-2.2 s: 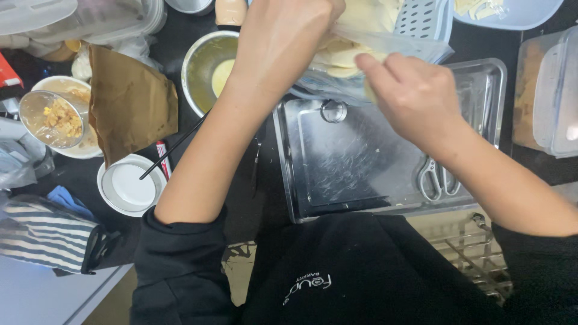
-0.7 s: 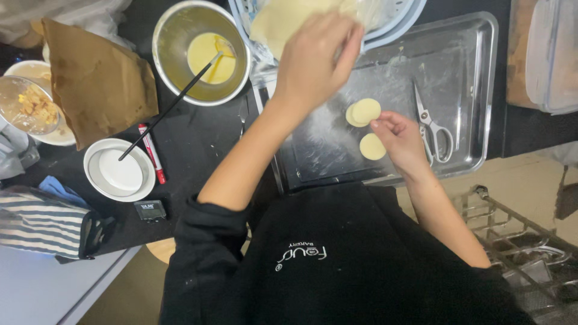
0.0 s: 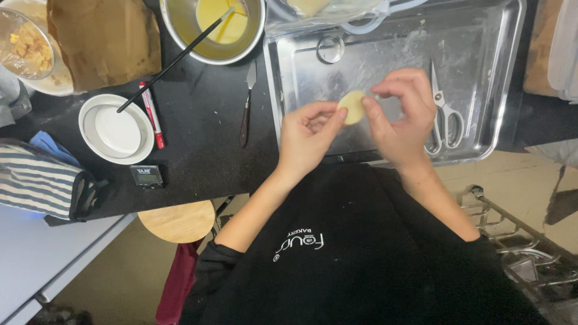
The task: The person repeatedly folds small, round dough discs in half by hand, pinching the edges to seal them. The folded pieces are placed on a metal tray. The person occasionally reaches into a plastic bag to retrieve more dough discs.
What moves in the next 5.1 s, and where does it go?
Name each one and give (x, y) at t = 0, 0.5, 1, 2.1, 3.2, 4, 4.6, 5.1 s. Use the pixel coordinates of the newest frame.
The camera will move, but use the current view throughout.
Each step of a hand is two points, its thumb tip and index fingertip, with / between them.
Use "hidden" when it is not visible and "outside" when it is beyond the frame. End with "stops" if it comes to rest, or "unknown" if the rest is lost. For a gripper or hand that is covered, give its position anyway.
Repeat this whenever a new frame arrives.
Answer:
stack of dough discs: (353, 107) (362, 116) (350, 114) (337, 120) (355, 100) (353, 114) (341, 111) (340, 115)
left hand: (345, 116)/(348, 110) (359, 141)/(362, 131) (354, 143)/(354, 129) (350, 144)/(344, 137) (347, 122)/(351, 111) (355, 141)/(361, 128) (350, 137)/(351, 129) (347, 139)/(348, 131)
right hand: (364, 96)/(373, 89) (372, 135)/(373, 123) (368, 132)/(366, 120) (358, 132)/(356, 123) (353, 128)/(357, 120) (371, 131)/(369, 118) (360, 125)/(358, 115) (362, 125)/(360, 116)

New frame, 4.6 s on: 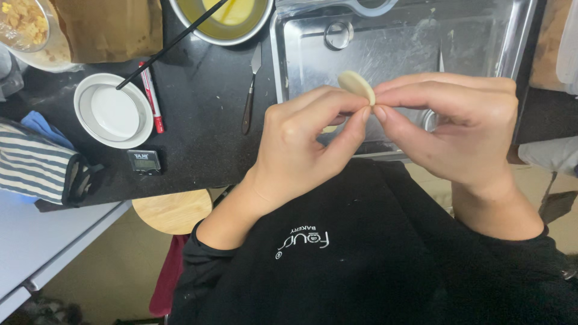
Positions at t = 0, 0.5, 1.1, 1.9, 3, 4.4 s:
stack of dough discs: (359, 87) (357, 91) (357, 90) (358, 90) (361, 101) (359, 99)
thin dough disc: hidden hidden hidden hidden (381, 69) (347, 76)
left hand: (367, 115)/(368, 105) (364, 117)/(365, 107) (365, 122)/(367, 107) (369, 120)/(365, 106) (351, 110)/(348, 111) (360, 125)/(362, 118)
right hand: (377, 102)/(376, 91) (378, 103)/(378, 92) (376, 102)/(375, 93) (374, 100)/(375, 93) (394, 60)/(391, 59) (377, 114)/(376, 102)

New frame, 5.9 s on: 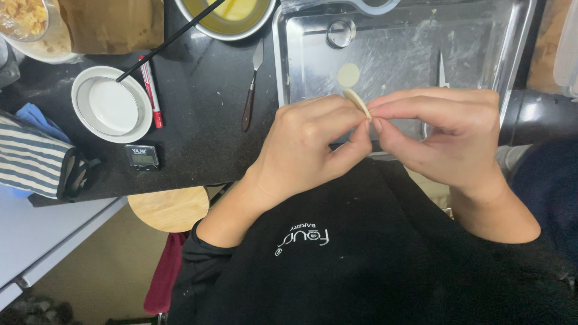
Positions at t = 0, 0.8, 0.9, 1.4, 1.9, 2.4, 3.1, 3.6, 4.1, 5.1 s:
stack of dough discs: (358, 101) (359, 101) (355, 99) (355, 100) (316, 107) (353, 115) (368, 114) (374, 118) (377, 118) (370, 110)
left hand: (367, 128)/(365, 124) (365, 126)/(359, 119) (363, 128)/(354, 120) (362, 123)/(358, 117) (313, 118)/(311, 117) (354, 132)/(351, 128) (371, 142)/(370, 136) (377, 145)/(381, 138) (378, 145)/(381, 137) (372, 129)/(374, 123)
right hand: (377, 115)/(374, 105) (377, 118)/(374, 108) (371, 119)/(370, 109) (369, 103)/(372, 96) (384, 57)/(379, 57) (370, 132)/(370, 123) (384, 131)/(385, 118) (390, 134)/(391, 123) (393, 137)/(393, 121) (378, 130)/(385, 106)

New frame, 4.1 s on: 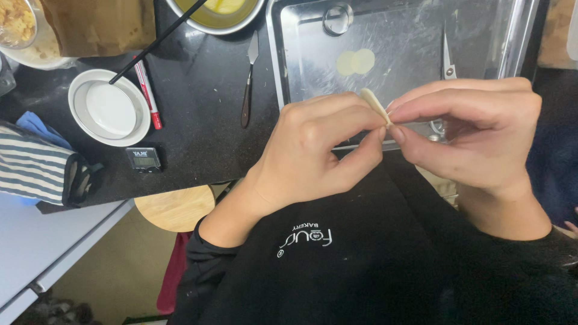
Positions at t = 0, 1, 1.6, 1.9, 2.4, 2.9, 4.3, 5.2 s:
stack of dough discs: (377, 106) (369, 97) (367, 92) (364, 90) (394, 60) (357, 89) (368, 91) (367, 96)
thin dough disc: hidden hidden hidden hidden (344, 98) hidden (352, 73) (352, 73)
left hand: (379, 134)/(382, 126) (372, 118)/(374, 111) (368, 114)/(367, 102) (372, 114)/(361, 100) (342, 97)/(336, 105) (346, 86)/(354, 73) (367, 117)/(370, 106) (372, 123)/(373, 114)
right hand: (395, 125)/(394, 108) (379, 118)/(385, 93) (375, 114)/(376, 87) (373, 90)/(382, 81) (414, 56)/(408, 55) (366, 84)/(372, 76) (382, 106)/(381, 95) (385, 115)/(386, 100)

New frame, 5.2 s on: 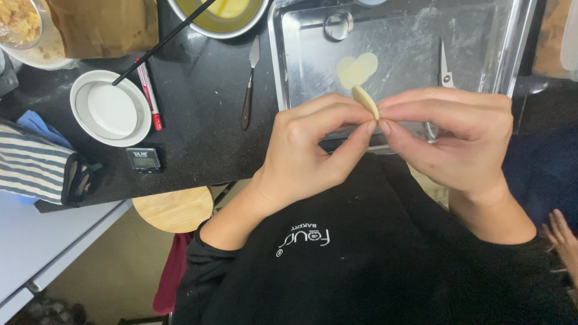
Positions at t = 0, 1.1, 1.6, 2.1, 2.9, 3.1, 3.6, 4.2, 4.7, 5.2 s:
stack of dough discs: (366, 101) (362, 105) (363, 107) (363, 105) (363, 107) (363, 108) (362, 108) (363, 106) (357, 102) (327, 97)
left hand: (371, 127)/(372, 118) (371, 134)/(368, 126) (371, 136)/(367, 129) (368, 134)/(365, 126) (368, 134)/(366, 129) (368, 136)/(367, 131) (369, 136)/(365, 130) (364, 133)/(360, 126) (357, 121)/(356, 111) (322, 111)/(322, 111)
right hand: (384, 120)/(385, 105) (379, 124)/(379, 108) (382, 125)/(380, 110) (379, 124)/(381, 112) (381, 126)/(380, 111) (379, 126)/(380, 112) (378, 125)/(378, 113) (376, 120)/(374, 108) (358, 118)/(364, 91) (364, 70)/(381, 41)

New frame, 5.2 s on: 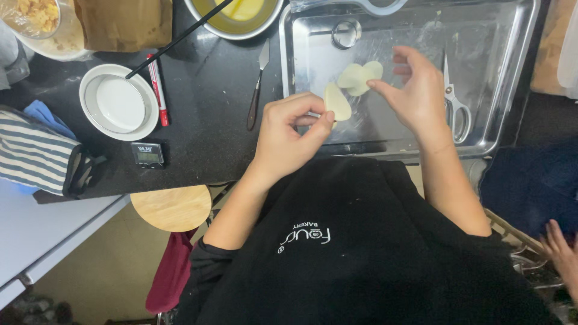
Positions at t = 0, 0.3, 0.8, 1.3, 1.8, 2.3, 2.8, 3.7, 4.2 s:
stack of dough discs: (337, 102) (356, 109) (360, 116) stops
left hand: (331, 115)/(331, 115) (358, 132)/(361, 124) (364, 140)/(365, 135) (368, 147)/(365, 141) (368, 148)/(367, 141) (367, 148)/(365, 145) (367, 149)/(361, 147) (369, 148)/(367, 142) (368, 148)/(361, 141)
right hand: (372, 78)/(390, 52) (374, 124)/(374, 116) (378, 132)/(376, 119) (379, 134)/(378, 120) (382, 133)/(380, 122) (382, 138)/(379, 124) (382, 138)/(379, 125) (382, 139)/(378, 126) (376, 137)/(376, 128)

